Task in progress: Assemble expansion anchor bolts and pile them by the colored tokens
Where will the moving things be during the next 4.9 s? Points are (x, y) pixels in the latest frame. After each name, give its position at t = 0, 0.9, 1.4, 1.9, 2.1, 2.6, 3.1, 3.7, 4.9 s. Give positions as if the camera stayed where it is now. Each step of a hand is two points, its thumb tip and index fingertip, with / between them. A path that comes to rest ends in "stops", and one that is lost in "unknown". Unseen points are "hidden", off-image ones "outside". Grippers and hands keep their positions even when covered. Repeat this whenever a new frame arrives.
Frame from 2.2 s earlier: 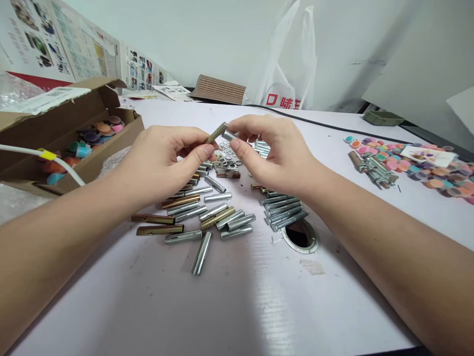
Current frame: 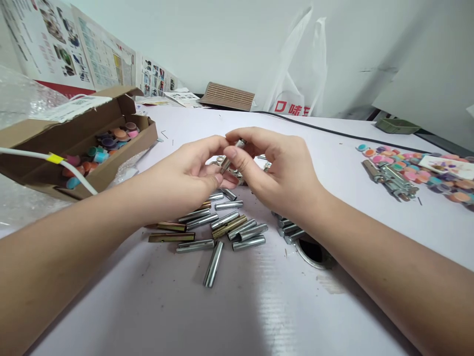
brass-colored threaded bolt: (223, 160) (190, 125) (206, 124) (218, 141) (219, 137) (198, 121) (197, 122) (202, 124) (216, 150)
silver expansion sleeve: (232, 155) (196, 140) (207, 141) (214, 150) (215, 149) (202, 140) (202, 143) (204, 147) (216, 150)
flat metal washer: hidden hidden (228, 161) (222, 128) (221, 133) (199, 125) (198, 125) (202, 127) (224, 146)
right hand: (228, 153)/(224, 150) (231, 162)/(228, 162) (233, 158)/(240, 165) (223, 113)/(250, 139) (223, 118)/(250, 141) (238, 164)/(240, 167) (234, 162)/(238, 167) (237, 150)/(240, 155) (222, 160)/(210, 155)

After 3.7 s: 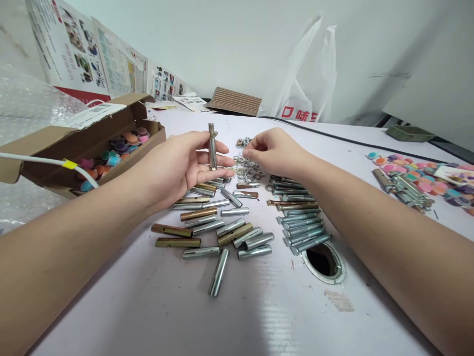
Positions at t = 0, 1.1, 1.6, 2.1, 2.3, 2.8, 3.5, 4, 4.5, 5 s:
brass-colored threaded bolt: (212, 133) (224, 157) (208, 155) (192, 154) (187, 148) (189, 148) (188, 148) (188, 147) (360, 348) (297, 271)
silver expansion sleeve: (213, 154) (224, 157) (225, 156) (244, 145) (245, 154) (238, 189) (235, 190) (235, 190) (235, 190) hidden
flat metal washer: (212, 135) (232, 154) (246, 148) (258, 142) (259, 150) hidden hidden hidden hidden hidden
wide silver expansion sleeve: (259, 240) (259, 240) (259, 240) (259, 240) (259, 240) (259, 240) (259, 240) (275, 299) hidden hidden
left hand: (218, 133)/(221, 144) (224, 164)/(226, 169) (219, 157)/(214, 160) (216, 153)/(204, 162) (209, 147)/(199, 160) (208, 144)/(199, 158) (209, 143)/(200, 161) (210, 144)/(199, 163) (307, 310)/(291, 325) (260, 264)/(272, 278)
right hand: (245, 156)/(248, 161) (230, 167)/(218, 162) (225, 166)/(223, 165) (254, 154)/(254, 156) (257, 161)/(258, 162) (254, 187)/(257, 189) (264, 223)/(272, 226) (266, 221)/(271, 229) (279, 225)/(278, 226) (288, 216)/(287, 221)

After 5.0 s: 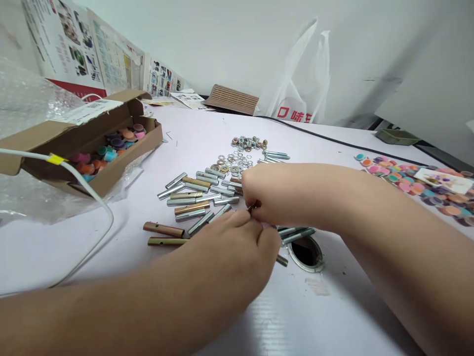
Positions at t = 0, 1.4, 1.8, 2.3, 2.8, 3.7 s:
brass-colored threaded bolt: (281, 260) (237, 179) (236, 182) (228, 193) (208, 156) (203, 162)
brass expansion sleeve: hidden (256, 180) (254, 183) (236, 195) (207, 123) (203, 155)
left hand: (247, 254)/(258, 266) (232, 182)/(226, 196) (229, 181)/(231, 190) (244, 199)/(243, 196) (198, 116)/(212, 142) (212, 126)/(220, 152)
right hand: (275, 211)/(275, 215) (286, 181)/(299, 175) (280, 186)/(289, 184) unknown

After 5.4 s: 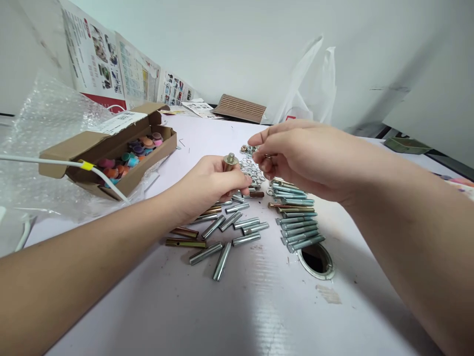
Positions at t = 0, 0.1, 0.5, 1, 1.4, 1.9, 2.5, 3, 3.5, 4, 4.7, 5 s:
brass-colored threaded bolt: (230, 161) (230, 161) (236, 164) (231, 161) (220, 166) (222, 165) (225, 168) (227, 168) (232, 161) hidden hidden hidden
flat metal washer: (230, 161) (230, 161) (236, 165) (232, 162) (229, 158) (226, 151) (230, 156) (235, 156) (239, 157) hidden hidden hidden
split lock washer: hidden hidden (234, 156) (231, 159) (229, 154) (227, 148) (232, 154) hidden hidden hidden hidden hidden
small hex nut: hidden hidden hidden hidden hidden hidden (262, 143) (237, 152) (241, 156) hidden hidden hidden
left hand: (252, 180)/(241, 192) (251, 181)/(242, 191) (251, 181)/(249, 187) (245, 178)/(241, 191) (232, 152)/(224, 170) (227, 146)/(236, 162) (230, 152)/(236, 170) (238, 158)/(240, 172) (231, 164)/(234, 157) (225, 123)/(221, 173) (229, 129)/(229, 179) (236, 132)/(233, 183)

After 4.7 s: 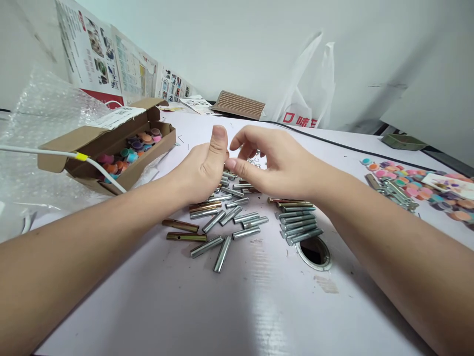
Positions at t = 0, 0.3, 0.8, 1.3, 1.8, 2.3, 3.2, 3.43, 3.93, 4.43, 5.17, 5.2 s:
left hand: (229, 124)/(230, 174) (237, 127)/(233, 178) (228, 123)/(226, 175) (238, 128)/(222, 179) (244, 139)/(222, 178) (242, 137)/(220, 177) (249, 142)/(235, 184) (240, 137)/(236, 153) (243, 136)/(234, 134) (242, 134)/(234, 145) (236, 134)/(235, 145) (237, 135)/(236, 146)
right hand: (227, 164)/(237, 164) (228, 163)/(247, 177) (230, 169)/(233, 168) (229, 165)/(250, 182) (225, 161)/(257, 184) (229, 166)/(253, 183) (230, 160)/(242, 187) (223, 162)/(245, 190) (373, 159)/(377, 166) (368, 187)/(373, 189) (300, 228)/(298, 225) (300, 233)/(298, 229)

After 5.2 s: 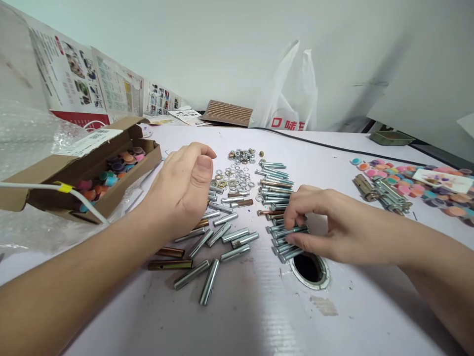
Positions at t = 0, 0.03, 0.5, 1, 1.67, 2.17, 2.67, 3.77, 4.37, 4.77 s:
silver threaded bolt: (293, 253) (293, 253) (298, 252) (304, 241) (231, 162) (199, 156) (227, 170) (229, 182) (186, 136) (206, 144)
silver expansion sleeve: (226, 219) (226, 219) (226, 219) (226, 219) (226, 219) (226, 220) hidden (237, 176) (197, 150) (210, 159)
left hand: (210, 156)/(217, 161) (211, 156)/(218, 162) (211, 156)/(220, 163) (215, 164)/(226, 172) (235, 187)/(239, 187) (214, 167)/(216, 169) (227, 178)/(222, 196) (234, 185)/(239, 168) (215, 162)/(217, 158) (226, 174)/(228, 169)
right hand: (293, 244)/(291, 240) (293, 250)/(291, 245) (292, 262)/(295, 267) (313, 254)/(314, 255) unknown

